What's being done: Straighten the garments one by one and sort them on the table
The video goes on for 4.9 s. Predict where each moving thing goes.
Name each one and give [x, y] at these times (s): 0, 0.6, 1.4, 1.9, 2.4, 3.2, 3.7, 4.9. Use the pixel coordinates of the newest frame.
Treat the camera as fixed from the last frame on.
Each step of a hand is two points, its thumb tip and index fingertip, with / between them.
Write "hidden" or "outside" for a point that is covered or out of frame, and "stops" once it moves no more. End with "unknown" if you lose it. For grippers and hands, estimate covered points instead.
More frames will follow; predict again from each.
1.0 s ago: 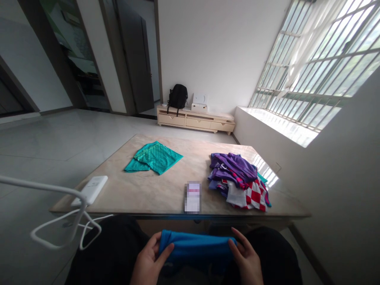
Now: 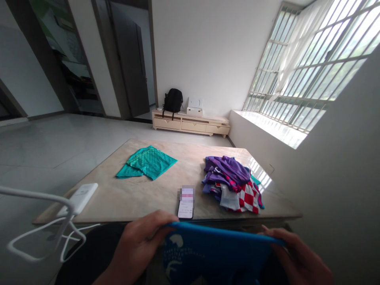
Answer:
blue shirt with white print: [218, 253] [229, 181] stops
teal green patterned shirt: [147, 163] [147, 163] [147, 163] [170, 175] [182, 261] [179, 263] [182, 262] [184, 253]
left hand: [173, 227]/[176, 225] [200, 152]/[198, 150] [148, 167]/[146, 167] [162, 155]/[167, 159] outside [191, 258]/[181, 262] [180, 256]/[187, 254] [182, 247]/[186, 236]
right hand: [273, 244]/[268, 236] [244, 155]/[244, 151] [226, 176]/[224, 176] [198, 190]/[191, 189] [182, 266]/[183, 270] [185, 267]/[181, 263] [182, 261]/[180, 255] [183, 250]/[190, 257]

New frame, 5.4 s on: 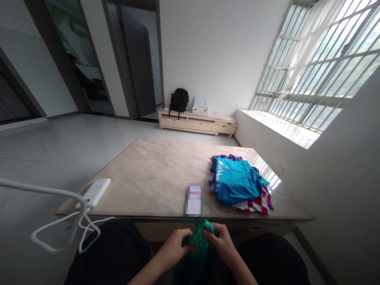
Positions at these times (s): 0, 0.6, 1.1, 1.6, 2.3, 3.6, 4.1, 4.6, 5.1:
teal green patterned shirt: [199, 247] [220, 244] [218, 241] [212, 238] [205, 244] [186, 257] [186, 256] [186, 256] [190, 265]
left hand: [193, 249]/[193, 247] outside [169, 249]/[177, 250] [167, 243]/[166, 246] [175, 245]/[164, 258] [191, 267]/[189, 247] [188, 266]/[189, 245] [192, 261]/[190, 246] [184, 274]/[195, 245]
right hand: [204, 231]/[205, 237] [248, 208]/[245, 210] [262, 206]/[259, 206] [262, 206]/[262, 206] [246, 222]/[244, 224] [190, 269]/[188, 267] [191, 269]/[186, 265] [191, 270]/[182, 262] [201, 271]/[190, 260]

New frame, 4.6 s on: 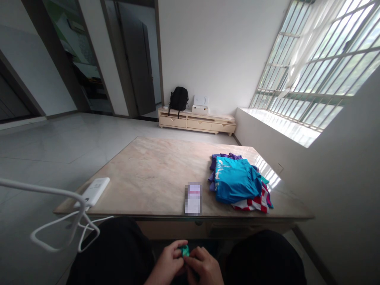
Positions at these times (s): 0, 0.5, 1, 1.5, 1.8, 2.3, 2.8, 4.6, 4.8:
teal green patterned shirt: [185, 254] [189, 263] [180, 264] [190, 276] [188, 249] [194, 250] [202, 262] hidden [203, 272]
left hand: [191, 260]/[189, 244] [183, 273]/[194, 244] unknown
right hand: [190, 268]/[181, 260] [200, 269]/[189, 258] outside [206, 282]/[201, 279] [224, 243]/[222, 249] [231, 251]/[228, 255] [246, 259]/[245, 262] [229, 234]/[226, 242] [235, 245]/[219, 250]

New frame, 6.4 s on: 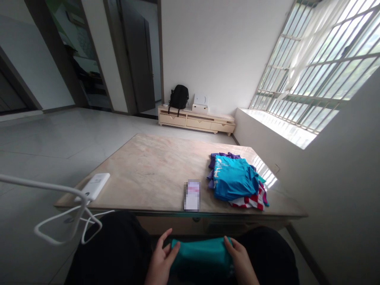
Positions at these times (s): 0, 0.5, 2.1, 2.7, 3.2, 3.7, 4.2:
teal green patterned shirt: [201, 256] [199, 255] [230, 179] hidden hidden [191, 155] [150, 164]
pile of purple and red-checked garments: [241, 192] [241, 192] [241, 192] hidden hidden [193, 154] [160, 157]
left hand: [179, 241]/[171, 230] [176, 266]/[183, 247] [206, 158]/[205, 158] [177, 176]/[179, 179] [179, 176]/[180, 181] [174, 174]/[177, 178] [157, 168]/[157, 165]
right hand: [225, 237]/[223, 244] [221, 253]/[220, 240] [243, 164]/[240, 163] unknown

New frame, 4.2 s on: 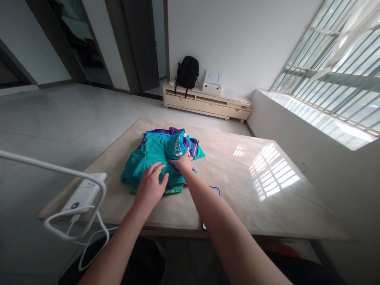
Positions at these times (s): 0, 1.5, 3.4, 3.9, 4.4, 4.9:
teal green patterned shirt: [157, 162] outside outside [222, 270] outside outside
pile of purple and red-checked garments: [169, 154] [166, 188] stops
left hand: [166, 173]/[167, 167] outside outside outside outside outside

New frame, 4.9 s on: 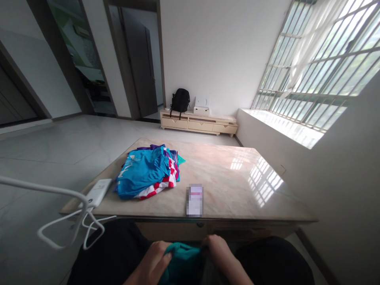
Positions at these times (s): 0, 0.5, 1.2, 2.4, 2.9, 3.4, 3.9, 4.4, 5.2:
teal green patterned shirt: [183, 260] [200, 250] [204, 250] [199, 249] [201, 254] [199, 256] [192, 260] [192, 257] [192, 254]
left hand: [172, 252]/[176, 259] [174, 240]/[183, 240] [181, 241]/[179, 248] [171, 230]/[170, 227] [179, 230]/[171, 239] [179, 233]/[175, 242] [192, 248]/[191, 253] [190, 248]/[193, 253] [188, 248]/[190, 256]
right hand: [208, 254]/[204, 254] [225, 224]/[222, 225] [230, 221]/[228, 223] [232, 222]/[229, 221] [228, 221]/[227, 222] [221, 227]/[223, 233] [192, 249]/[195, 247] [193, 247]/[197, 243] [193, 244]/[199, 243]

